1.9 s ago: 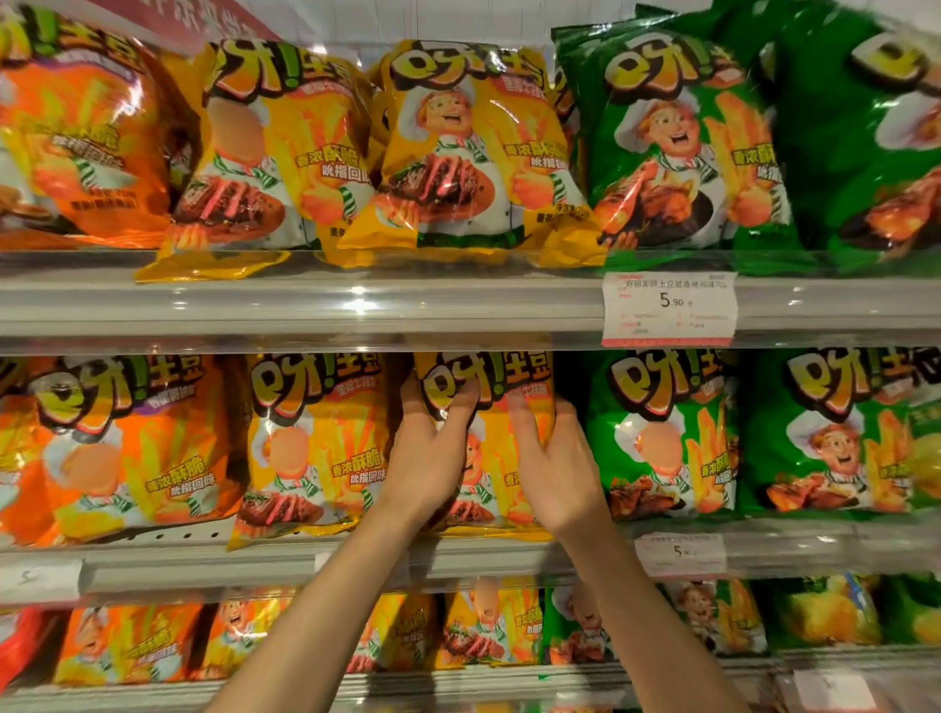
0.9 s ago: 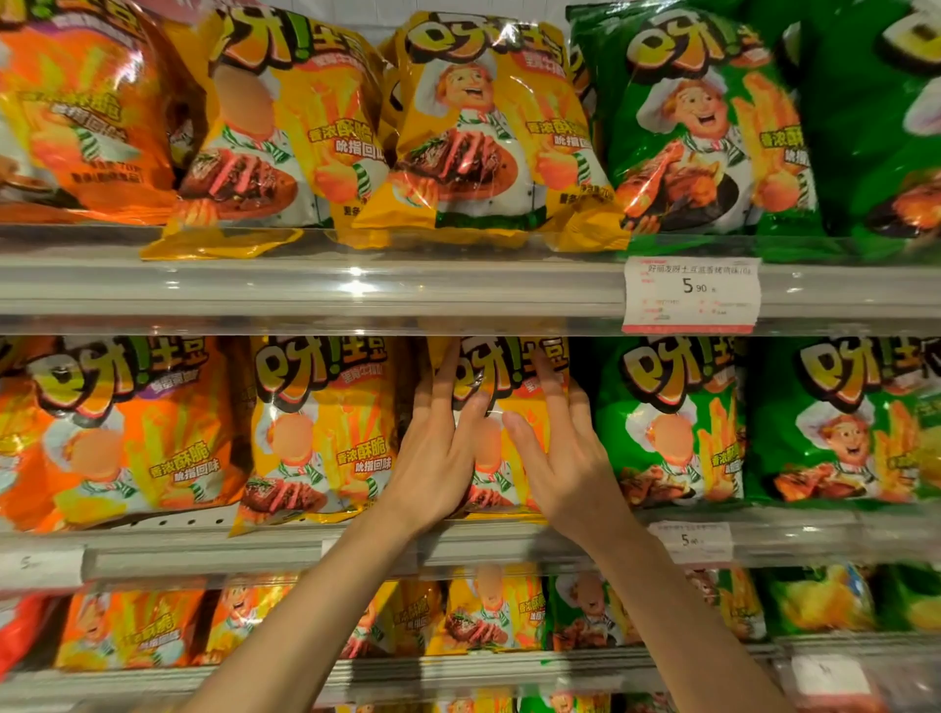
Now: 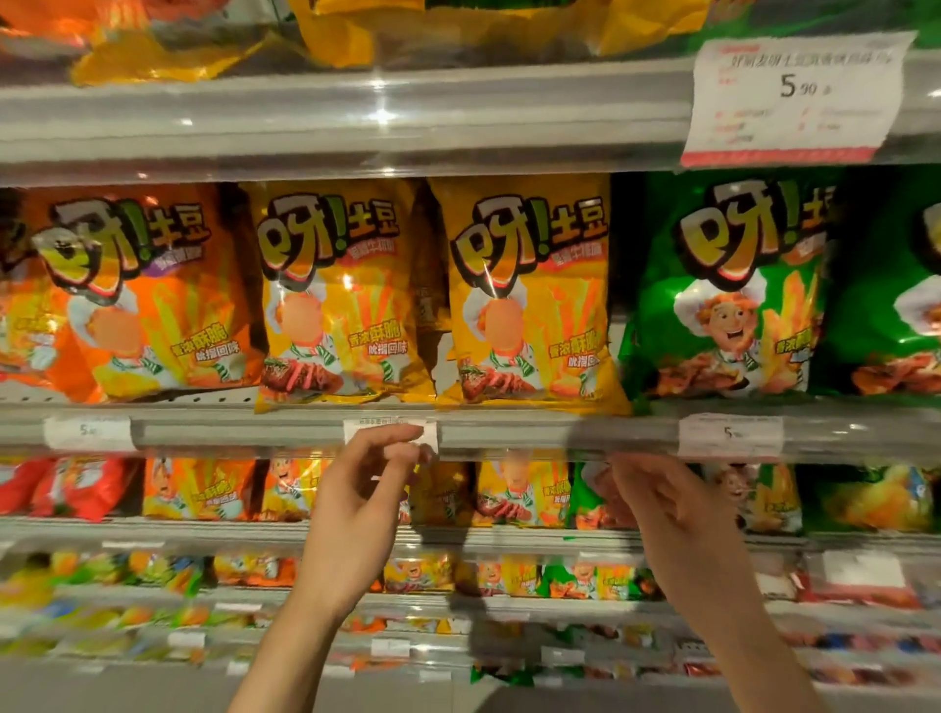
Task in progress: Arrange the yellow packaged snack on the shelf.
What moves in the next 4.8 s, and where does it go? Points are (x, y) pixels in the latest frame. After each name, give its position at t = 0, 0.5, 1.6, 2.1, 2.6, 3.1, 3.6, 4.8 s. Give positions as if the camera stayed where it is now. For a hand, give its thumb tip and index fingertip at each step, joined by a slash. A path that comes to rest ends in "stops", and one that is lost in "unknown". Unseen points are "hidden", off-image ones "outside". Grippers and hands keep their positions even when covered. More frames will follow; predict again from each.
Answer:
yellow potato snack bag: (338, 291) (338, 291) (340, 305) (322, 308) (318, 308) (323, 307) (344, 312) (279, 308)
left hand: (410, 445)/(425, 436) (316, 426)/(337, 421) (298, 245)/(279, 235) (276, 254)/(236, 197) (287, 266)/(246, 202) (336, 287)/(268, 206) (299, 273)/(259, 222) (135, 468)/(162, 442)
right hand: (621, 473)/(606, 469) (529, 463)/(514, 461) (350, 286)/(401, 245) (387, 290)/(381, 268) (352, 294)/(389, 253) (459, 303)/(503, 232) (398, 308)/(394, 290) (376, 509)/(380, 491)

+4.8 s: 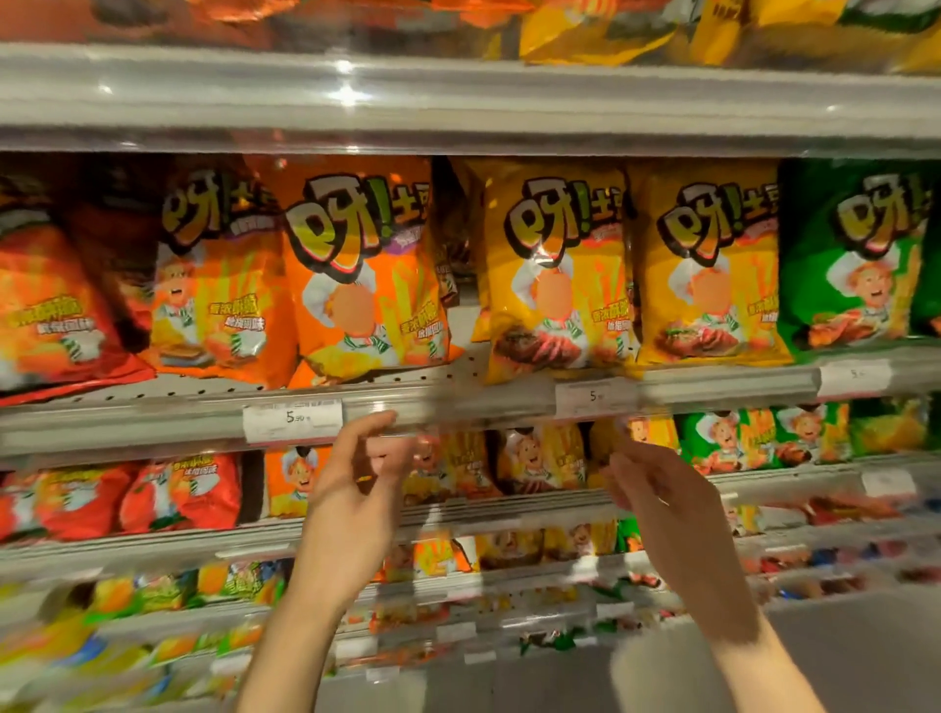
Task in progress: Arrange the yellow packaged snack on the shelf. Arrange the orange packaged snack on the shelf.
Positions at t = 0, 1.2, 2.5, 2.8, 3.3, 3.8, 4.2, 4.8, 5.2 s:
orange potato snack bag: (363, 269) (354, 278) (399, 296) (400, 293) (395, 289) (398, 293) (397, 291) (389, 285) (389, 285)
left hand: (409, 441)/(405, 418) (326, 280)/(283, 250) (338, 209)/(323, 200) (329, 208)/(306, 189) (341, 232)/(304, 183) (358, 241)/(327, 180) (358, 248)/(326, 187) (290, 410)/(302, 395) (247, 485)/(266, 478)
right hand: (615, 460)/(609, 446) (401, 276)/(432, 255) (430, 221)/(469, 225) (430, 222)/(475, 235) (420, 237)/(485, 196) (437, 296)/(428, 269) (431, 279)/(431, 255) (491, 420)/(480, 427) (478, 471)/(466, 478)

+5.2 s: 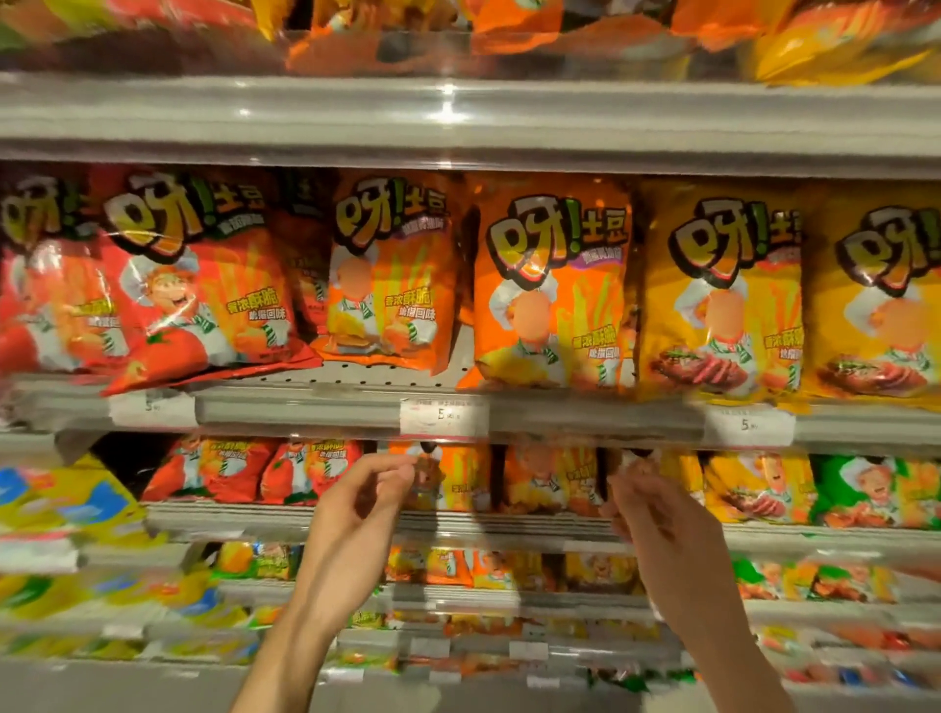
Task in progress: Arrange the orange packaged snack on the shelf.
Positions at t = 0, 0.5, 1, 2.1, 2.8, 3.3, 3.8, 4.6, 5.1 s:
orange potato snack bag: (390, 272) (390, 272) (390, 272) (393, 296) (382, 292) (398, 298) (381, 290) (398, 292) (402, 291)
left hand: (407, 470)/(425, 466) (228, 442)/(245, 444) (286, 356)/(291, 327) (357, 219)/(339, 218) (342, 209)/(327, 196) (367, 262)/(376, 240) (382, 263)/(347, 202) (385, 263)/(341, 203) (372, 260)/(355, 205)
right hand: (620, 486)/(606, 492) (460, 497)/(450, 509) (400, 340)/(400, 327) (447, 255)/(447, 261) (429, 235)/(476, 205) (429, 251)/(448, 235) (413, 266)/(428, 226) (442, 292)/(466, 248) (420, 266)/(439, 254)

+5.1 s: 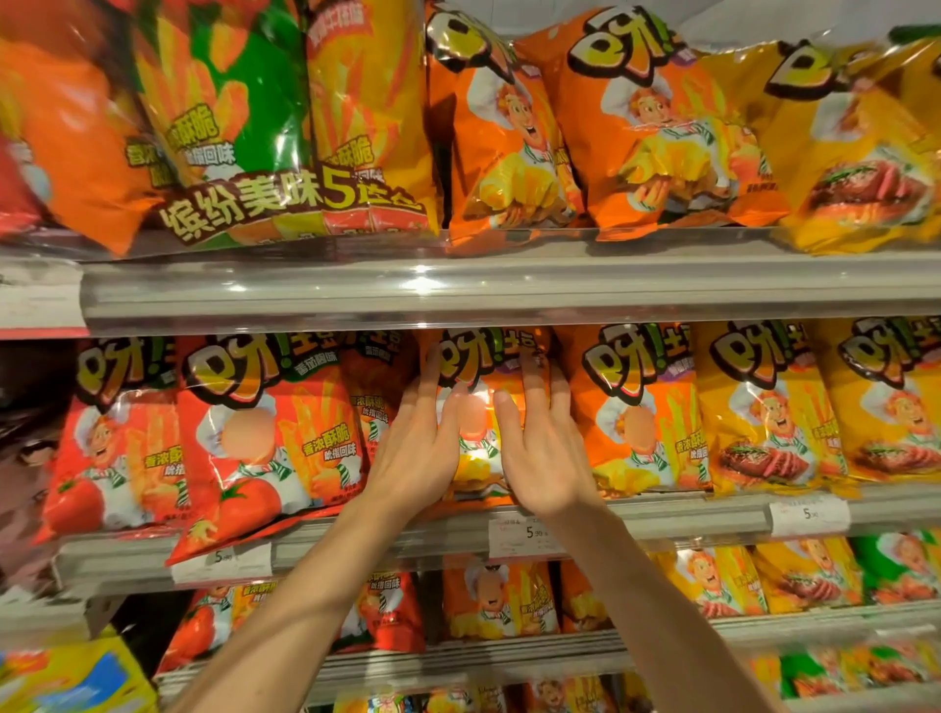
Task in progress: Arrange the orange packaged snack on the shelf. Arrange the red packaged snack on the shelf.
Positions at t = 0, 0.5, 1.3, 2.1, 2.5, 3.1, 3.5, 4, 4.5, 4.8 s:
red tomato snack bag: (269, 438) (269, 438) (269, 438) (259, 427) (307, 421) (314, 424) (326, 426) stops
left hand: (460, 388)/(438, 339) (449, 442)/(419, 392) (274, 595)/(286, 592) (233, 431)/(204, 400) (280, 401)/(252, 384) (298, 368)/(248, 362) (264, 334)/(272, 341) (249, 344)/(266, 351) (273, 343)/(275, 333) (294, 376)/(255, 346)
right hand: (508, 391)/(507, 376) (536, 447)/(546, 411) (523, 596)/(511, 616) (283, 417)/(349, 390) (338, 385)/(392, 375) (307, 358)/(363, 371) (323, 319)/(376, 344) (324, 348)/(390, 358) (344, 339)/(398, 344) (359, 362)/(407, 335)

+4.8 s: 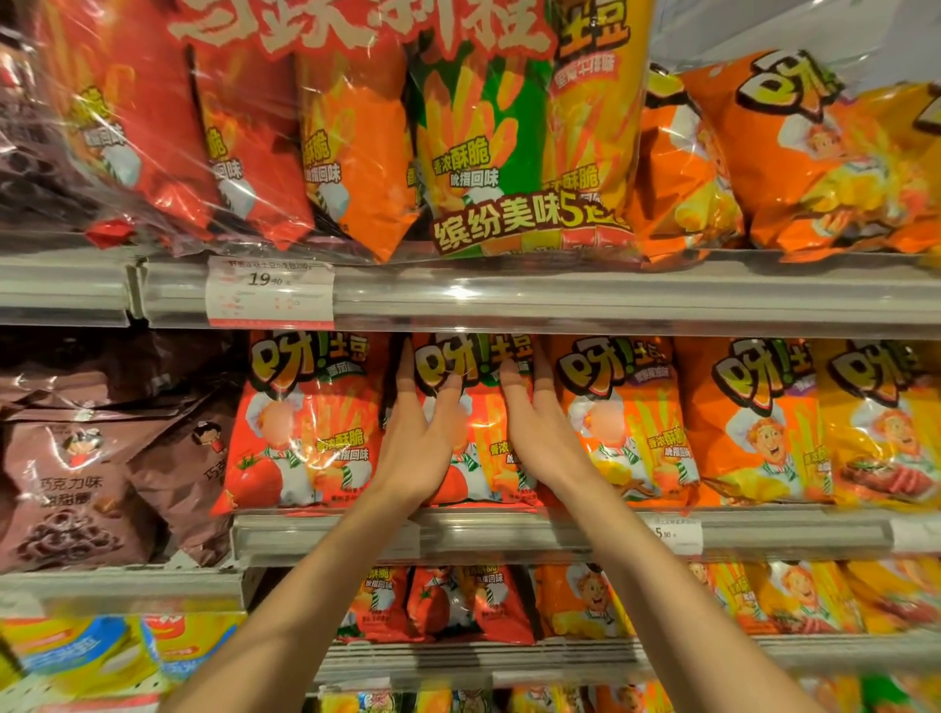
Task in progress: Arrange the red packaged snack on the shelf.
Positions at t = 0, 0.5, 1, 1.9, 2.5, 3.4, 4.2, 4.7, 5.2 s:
left hand: (452, 374)/(404, 345) (460, 391)/(423, 339) (540, 406)/(535, 355) (447, 385)/(417, 358) (437, 385)/(415, 365) (357, 534)/(369, 527) (262, 545)/(284, 545) (227, 486)/(250, 490) (275, 381)/(248, 359)
right hand: (510, 364)/(539, 341) (525, 384)/(540, 363) (575, 417)/(596, 383) (502, 382)/(542, 373) (511, 378)/(538, 369) (558, 556)/(548, 561) (474, 558)/(458, 567) (438, 502)/(424, 508) (309, 385)/(384, 372)

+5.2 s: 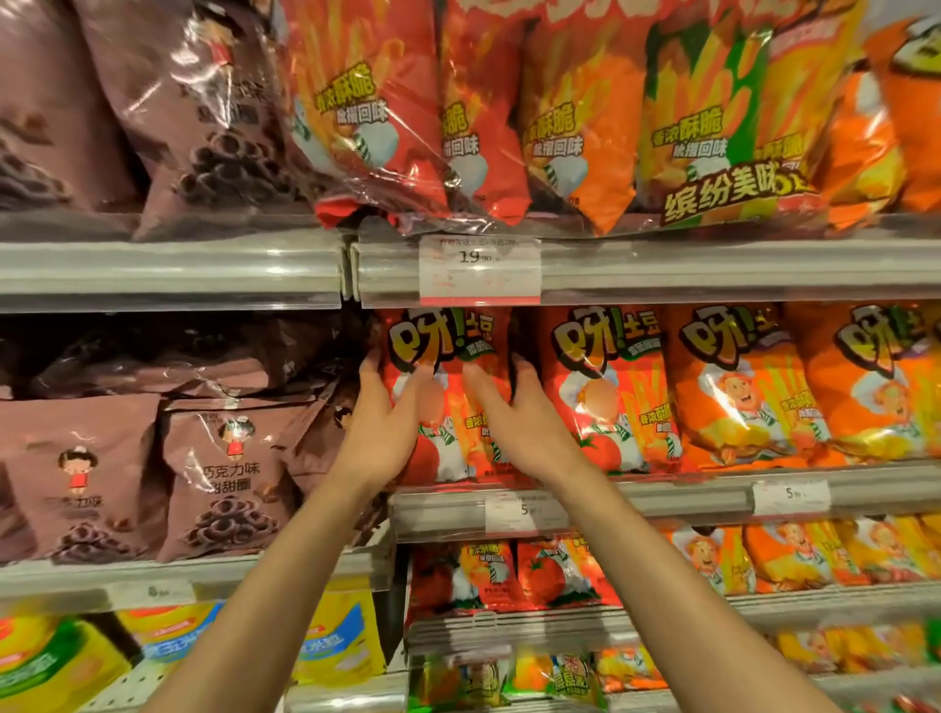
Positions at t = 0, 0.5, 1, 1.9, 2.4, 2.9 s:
red tomato snack bag: (448, 397) (458, 399) (459, 400) (467, 398) stops
left hand: (431, 361)/(380, 342) (433, 340)/(397, 332) (420, 320)/(408, 300) (465, 381)/(403, 326) (477, 383)/(418, 329) (501, 406)/(477, 364)
right hand: (468, 363)/(512, 350) (472, 358)/(525, 355) (483, 325)/(518, 308) (573, 376)/(615, 347) (568, 406)/(625, 353) (584, 390)/(618, 350)

